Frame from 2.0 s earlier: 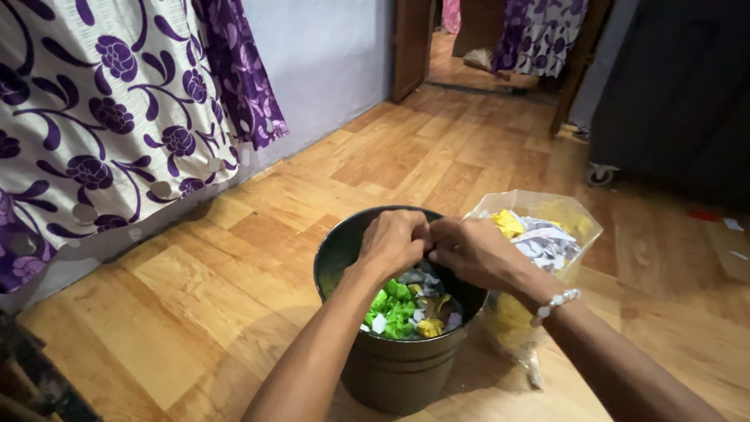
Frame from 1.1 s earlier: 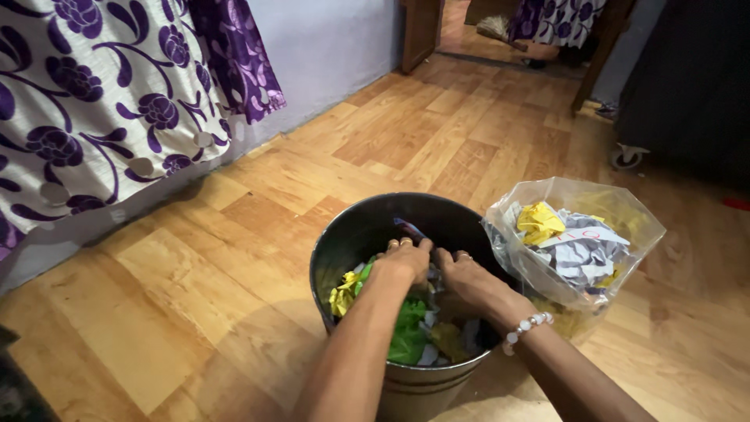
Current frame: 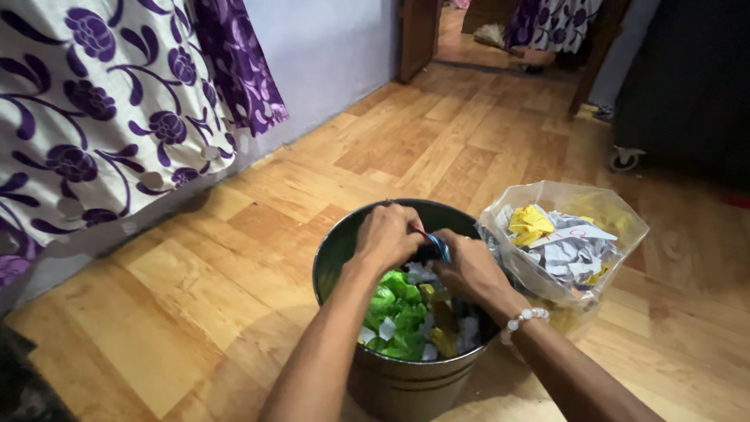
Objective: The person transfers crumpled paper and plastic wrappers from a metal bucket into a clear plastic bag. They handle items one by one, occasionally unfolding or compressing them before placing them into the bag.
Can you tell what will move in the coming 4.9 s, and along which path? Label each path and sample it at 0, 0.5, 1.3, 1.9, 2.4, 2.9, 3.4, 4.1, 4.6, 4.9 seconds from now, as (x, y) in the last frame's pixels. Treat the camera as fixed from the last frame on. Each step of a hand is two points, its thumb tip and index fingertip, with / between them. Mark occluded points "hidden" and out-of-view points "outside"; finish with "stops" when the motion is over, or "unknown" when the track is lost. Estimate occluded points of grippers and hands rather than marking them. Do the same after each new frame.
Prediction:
blue multicolored wrapper: (435, 243) (507, 106) (570, 195) (599, 208) (546, 214) (529, 225) (544, 195) (550, 252) (569, 223) (549, 228)
left hand: (423, 236)/(419, 231) (467, 112)/(466, 109) (581, 206)/(555, 198) (555, 214)/(573, 192) (541, 253)/(555, 220) (543, 278)/(537, 268) (554, 217)/(554, 202) (529, 229)/(537, 193) (556, 214)/(560, 212) (534, 249)/(533, 219)
right hand: (431, 267)/(431, 236) (526, 133)/(518, 102) (594, 194)/(601, 158) (625, 225)/(617, 200) (577, 241)/(560, 231) (562, 265)/(550, 256) (564, 249)/(555, 240) (566, 274)/(530, 237) (588, 214)/(572, 205) (573, 252)/(558, 247)

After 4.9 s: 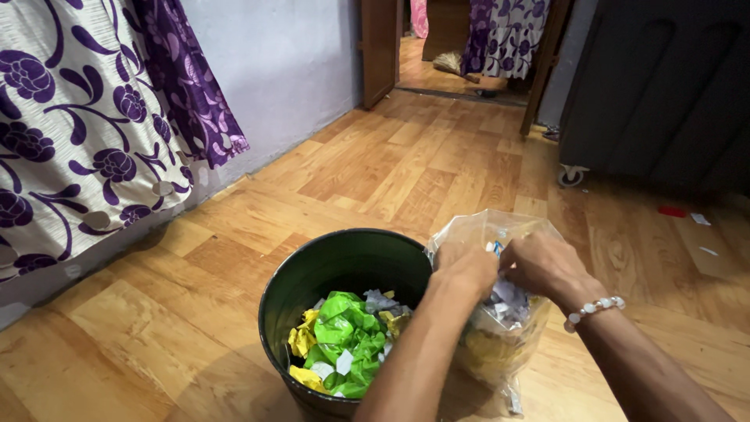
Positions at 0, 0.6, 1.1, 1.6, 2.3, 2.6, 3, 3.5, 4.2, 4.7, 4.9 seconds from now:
blue multicolored wrapper: (497, 249) (497, 257) (482, 263) (504, 251) stops
crumpled white and brown paper: hidden hidden hidden hidden hidden hidden (387, 295) (378, 268) (391, 225) (501, 185) (491, 245)
left hand: (482, 270)/(481, 241) (476, 248)/(482, 244) (427, 242)/(442, 230) (368, 287)/(369, 276) (393, 318)/(396, 299) (396, 313)/(399, 301) (369, 299)/(376, 291) (362, 266)/(361, 250) (378, 227)/(374, 208) (486, 202)/(486, 170) (489, 214)/(485, 200)
right hand: (516, 273)/(503, 269) (506, 263)/(502, 258) (480, 264)/(482, 241) (389, 299)/(394, 289) (411, 324)/(408, 274) (408, 321)/(399, 270) (387, 311)/(388, 258) (374, 284)/(371, 256) (398, 239)/(394, 192) (501, 201)/(502, 158) (526, 232)/(522, 187)

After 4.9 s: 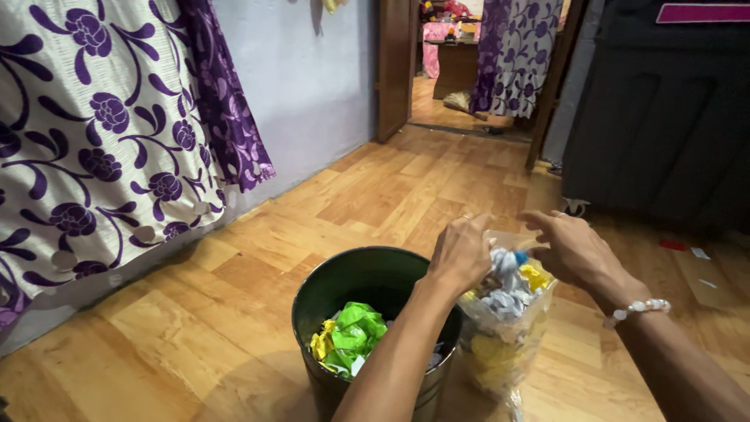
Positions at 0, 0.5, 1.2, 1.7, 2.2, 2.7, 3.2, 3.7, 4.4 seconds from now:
crumpled white paper: hidden hidden hidden (406, 371) (394, 304) (404, 297) (404, 281) (475, 218) hidden
left hand: (492, 237)/(488, 224) (446, 234)/(445, 232) (384, 399)/(386, 381) (387, 397)/(392, 376) (389, 287)/(377, 289) (386, 282)/(390, 280) (395, 277)/(394, 267) (455, 236)/(452, 224) (403, 291)/(400, 287)
right hand: (524, 253)/(519, 215) (456, 260)/(449, 238) (409, 350)/(403, 330) (412, 362)/(399, 342) (392, 356)/(397, 285) (398, 301)/(395, 283) (410, 284)/(409, 269) (479, 223)/(486, 204) (433, 280)/(432, 266)

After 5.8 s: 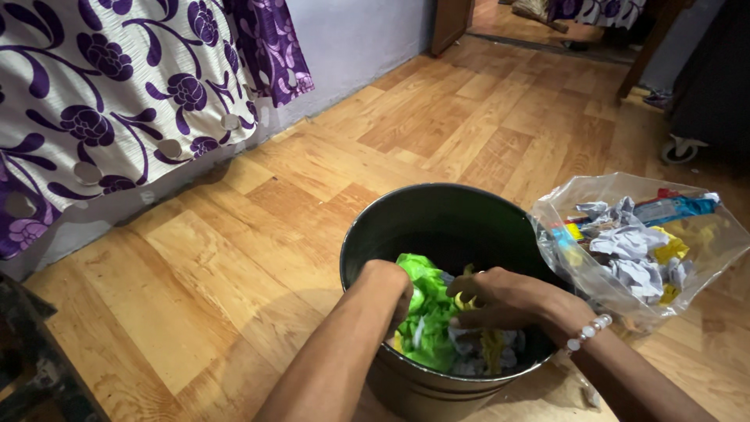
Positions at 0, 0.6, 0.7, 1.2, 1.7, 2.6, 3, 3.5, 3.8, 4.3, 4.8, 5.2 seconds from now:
crumpled yellow paper: hidden hidden hidden hidden hidden (442, 229) (450, 230) (443, 227) (463, 228) (458, 234) (468, 228) (475, 215)
left hand: (389, 328)/(393, 314) (386, 336)/(391, 321) (385, 335)/(389, 322) (386, 338)/(389, 323) (387, 338)/(390, 324) (458, 239)/(446, 224) (458, 209)/(440, 219) (428, 183)/(410, 195) (460, 207)/(439, 222) (459, 211)/(430, 225) (468, 237)/(451, 227) (468, 184)/(459, 185)
right hand: (454, 325)/(450, 294) (454, 330)/(448, 301) (454, 332)/(448, 304) (453, 331)/(448, 305) (455, 331)/(449, 306) (459, 235)/(441, 236) (461, 235)/(450, 223) (462, 234)/(449, 229) (482, 232)/(460, 225) (460, 231)/(459, 242) (466, 231)/(465, 225) (474, 206)/(458, 203)

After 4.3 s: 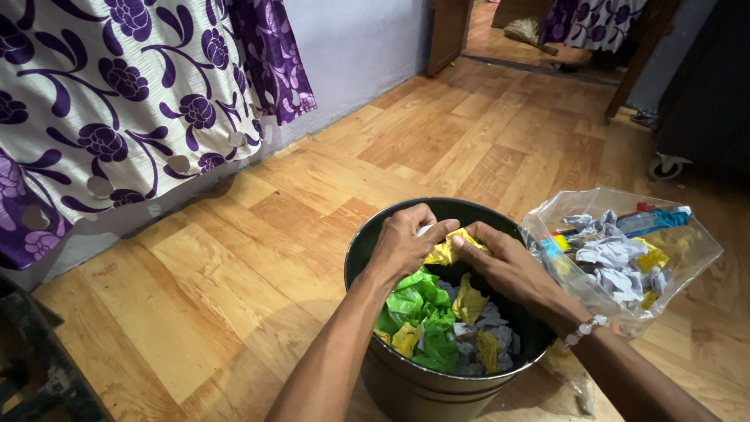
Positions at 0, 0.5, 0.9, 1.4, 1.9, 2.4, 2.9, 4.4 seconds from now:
crumpled yellow paper: (454, 245) (460, 239) (464, 226) (513, 221) (480, 213) (512, 244) (532, 242) (488, 215)
left hand: (455, 225)/(428, 237) (463, 249)/(448, 239) (463, 199)/(454, 200) (514, 233)/(506, 179) (459, 226)/(484, 201) (511, 264)/(517, 185) (563, 269)/(509, 181) (485, 203)/(478, 201)
right hand: (456, 243)/(456, 254) (462, 243)/(461, 238) (468, 220)/(454, 217) (510, 189)/(466, 192) (498, 200)/(462, 202) (511, 199)/(471, 203) (537, 185)/(519, 214) (492, 225)/(478, 218)

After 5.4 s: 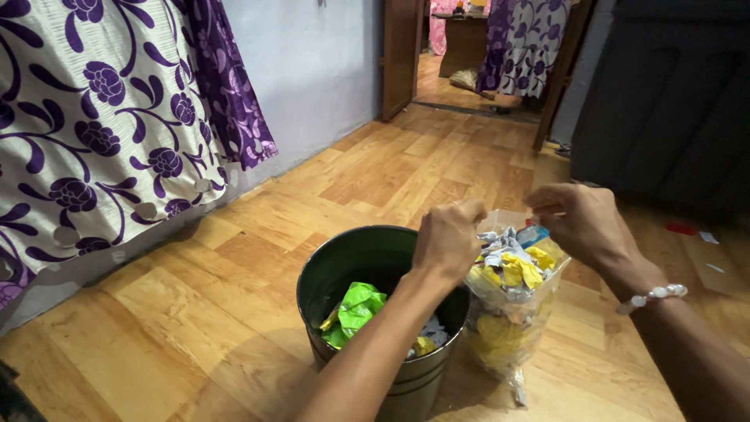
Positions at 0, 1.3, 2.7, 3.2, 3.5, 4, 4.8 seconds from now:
green plastic bag: (359, 311) (373, 321) (382, 263) (384, 250) (384, 242) (392, 244) (422, 252)
left hand: (473, 221)/(484, 210) (382, 338)/(388, 298) (394, 267)/(401, 253) (399, 243)/(335, 206) (404, 249)/(349, 192) (401, 260)/(421, 225) (401, 250)/(356, 208)
right hand: (536, 216)/(528, 198) (394, 337)/(384, 310) (409, 230)/(416, 207) (442, 237)/(446, 193) (429, 237)/(430, 194) (440, 218)/(430, 203) (439, 227)/(447, 194)

